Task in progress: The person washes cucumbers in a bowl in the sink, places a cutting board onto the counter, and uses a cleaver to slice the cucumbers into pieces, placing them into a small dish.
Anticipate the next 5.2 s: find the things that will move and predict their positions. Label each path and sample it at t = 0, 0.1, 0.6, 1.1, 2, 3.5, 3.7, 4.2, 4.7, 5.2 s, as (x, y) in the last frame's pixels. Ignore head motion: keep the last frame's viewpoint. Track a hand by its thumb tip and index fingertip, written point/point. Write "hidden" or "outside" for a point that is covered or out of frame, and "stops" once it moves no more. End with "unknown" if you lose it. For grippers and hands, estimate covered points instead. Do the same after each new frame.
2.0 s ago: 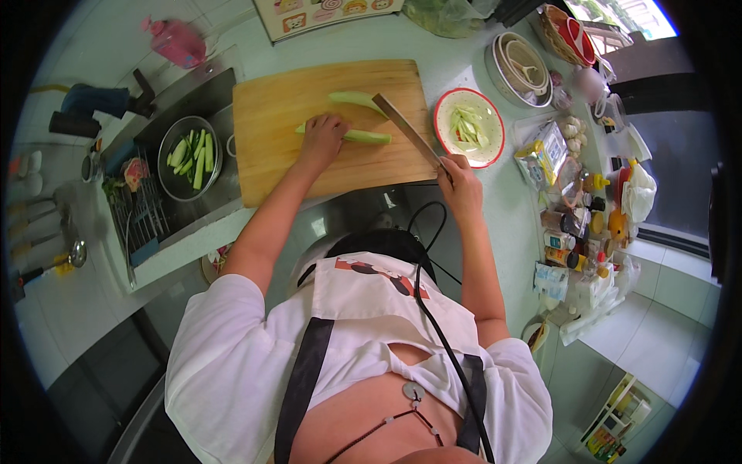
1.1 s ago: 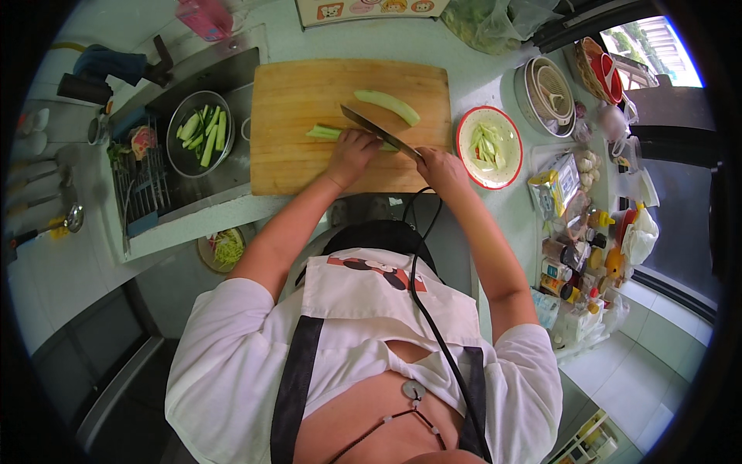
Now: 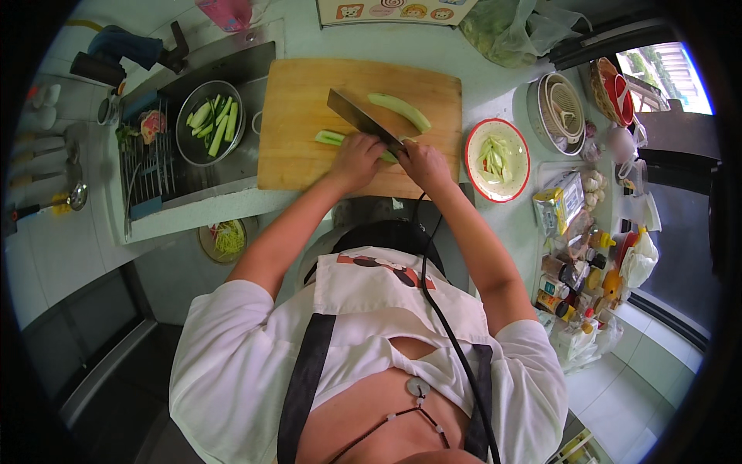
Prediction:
cleaver with wooden handle: (369, 124) (372, 122) (386, 130) (373, 122) (369, 122) (361, 138) (370, 126) (381, 131) (375, 135) (374, 125)
left hand: (378, 156)/(385, 146) (371, 155)/(378, 143) (373, 153)/(383, 144) (373, 157)/(381, 149) (357, 160)/(367, 146) (362, 168)/(370, 162) (356, 160)/(366, 149) (361, 157)/(370, 148) (362, 161)/(371, 154) (358, 158)/(364, 146)
right hand: (401, 151)/(408, 151) (404, 149)/(411, 149) (419, 161)/(423, 160) (403, 152)/(409, 150) (400, 152)/(404, 150) (389, 163)/(396, 160) (397, 156)/(404, 154) (413, 157)/(420, 159) (404, 159)/(412, 159) (402, 152)/(411, 151)

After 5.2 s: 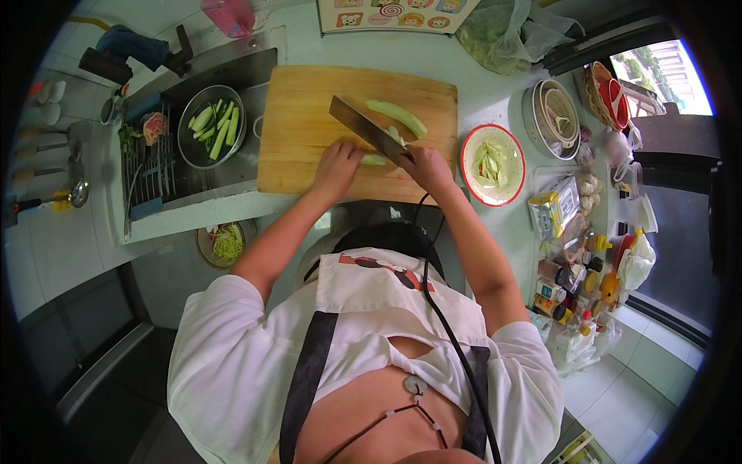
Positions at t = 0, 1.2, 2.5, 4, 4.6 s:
cleaver with wooden handle: (371, 131) (374, 126) (367, 145) (367, 138) (358, 142)
left hand: (355, 163)/(361, 152) (364, 167)/(368, 161) (355, 175)/(362, 168) (362, 166)/(365, 160) (359, 171)/(363, 168)
right hand: (399, 157)/(407, 156) (397, 155)/(406, 156) (392, 167)/(403, 167) (394, 166)/(402, 165) (387, 169)/(393, 163)

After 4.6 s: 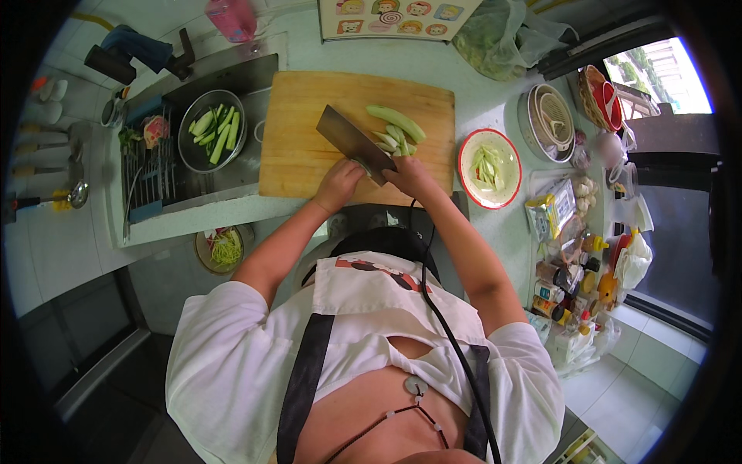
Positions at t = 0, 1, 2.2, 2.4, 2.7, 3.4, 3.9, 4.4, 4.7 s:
cleaver with wooden handle: (357, 146) (431, 128) (429, 195) (411, 178) (409, 177) (492, 192) (520, 202) (530, 195) (510, 175)
bunch of cucumber slices: (394, 142) (394, 142) (405, 149) (403, 144) (404, 142) (489, 156) (468, 155) (484, 165) (484, 165)
small pale cucumber piece: hidden hidden hidden hidden hidden hidden hidden (493, 154) (455, 140)
left hand: (359, 175)/(362, 172) (384, 121)/(399, 128) (406, 152)/(402, 131) (413, 157)/(405, 133) (415, 156)/(406, 134) (487, 167)/(486, 149) (477, 178)/(485, 174) (492, 154)/(493, 153) (450, 145)/(455, 138)
right hand: (386, 173)/(391, 167) (436, 160)/(434, 164) (426, 224)/(424, 223) (409, 208)/(409, 208) (408, 205)/(407, 206) (483, 220)/(482, 219) (512, 231)/(509, 231) (520, 226)/(517, 228) (505, 210)/(503, 214)

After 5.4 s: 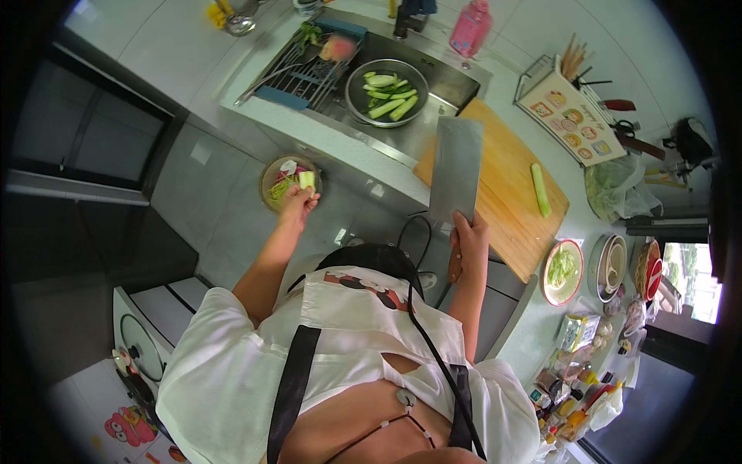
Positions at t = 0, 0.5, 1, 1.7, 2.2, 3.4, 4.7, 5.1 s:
cleaver with wooden handle: (456, 174) (451, 173) (512, 209) (574, 299) (571, 282) (519, 219) (510, 202) (505, 197)
curved peeled cucumber half: (540, 189) (540, 189) (540, 189) (540, 189) (538, 190) (504, 199) (499, 203) (495, 210)
small pale cucumber piece: (307, 181) (289, 165) (409, 153) (551, 258) hidden hidden hidden hidden
left hand: (311, 187)/(310, 185) (293, 170)/(290, 169) (394, 156)/(397, 154) (547, 258)/(552, 254) (528, 197)/(541, 192) (495, 216)/(505, 214) (488, 215)/(501, 214) (481, 218)/(493, 215)
right hand: (457, 213)/(457, 219) (448, 212)/(446, 216) (500, 247)/(496, 252) (556, 322)/(554, 320) (556, 308)/(553, 307) (528, 254)/(528, 252) (515, 237)/(516, 239) (514, 230)/(515, 230)

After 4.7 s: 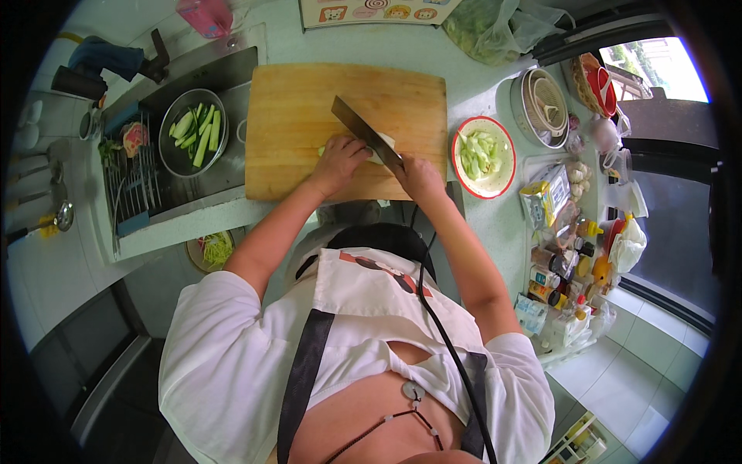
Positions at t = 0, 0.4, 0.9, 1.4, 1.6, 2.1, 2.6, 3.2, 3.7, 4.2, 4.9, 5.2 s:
cleaver with wooden handle: (369, 135) (358, 135) (348, 144) (363, 129) (364, 136) (344, 137) (361, 128) (352, 135) (359, 141) (350, 137) (361, 139) (347, 135)
curved peeled cucumber half: (351, 152) (351, 164) (347, 167) (350, 148) (352, 151) (348, 158) (353, 149) (349, 155) stops
left hand: (356, 163)/(368, 153) (351, 173)/(359, 163) (352, 176)/(360, 169) (353, 157)/(360, 149) (353, 161)/(357, 154) (351, 167)/(356, 156) (350, 158)/(359, 143) (352, 165)/(358, 156) (350, 172)/(356, 165) (346, 164)/(354, 150) (352, 164)/(359, 154) (351, 169)/(357, 160)
right hand: (399, 165)/(403, 164) (391, 161)/(394, 158) (381, 173)/(388, 167) (395, 157)/(401, 156) (400, 164)/(405, 162) (381, 164)/(386, 161) (393, 158)/(399, 156) (385, 164)/(392, 161) (392, 165)/(398, 165) (383, 161)/(387, 158) (397, 167)/(403, 164) (384, 161)/(387, 155)

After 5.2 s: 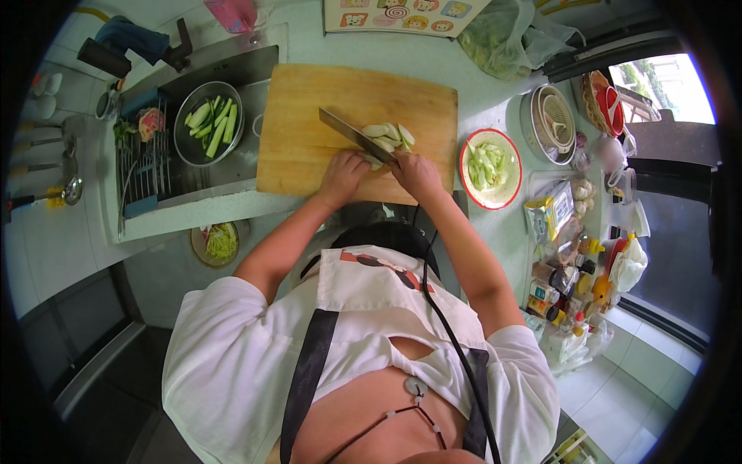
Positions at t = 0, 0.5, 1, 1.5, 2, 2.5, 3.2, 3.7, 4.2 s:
cleaver with wooden handle: (359, 138) (361, 153) (367, 131) (367, 151) (364, 130) (387, 138) (391, 142) (376, 135) (424, 130)
curved peeled cucumber half: (365, 160) (360, 168) (360, 161) (358, 153) (359, 154) (359, 156) (375, 150) (373, 154) (379, 149)
left hand: (361, 171)/(367, 163) (358, 177)/(364, 166) (358, 173)/(363, 166) (362, 162)/(366, 156) (358, 164)/(362, 158) (354, 160)/(359, 152) (373, 161)/(375, 151) (372, 163)/(373, 154) (380, 157)/(383, 147)
right hand: (394, 166)/(398, 161) (397, 182)/(400, 178) (398, 160)/(403, 159) (402, 181)/(405, 178) (390, 162)/(393, 159) (413, 176)/(413, 165) (416, 181)/(420, 177) (403, 166)/(407, 163) (438, 169)/(442, 167)

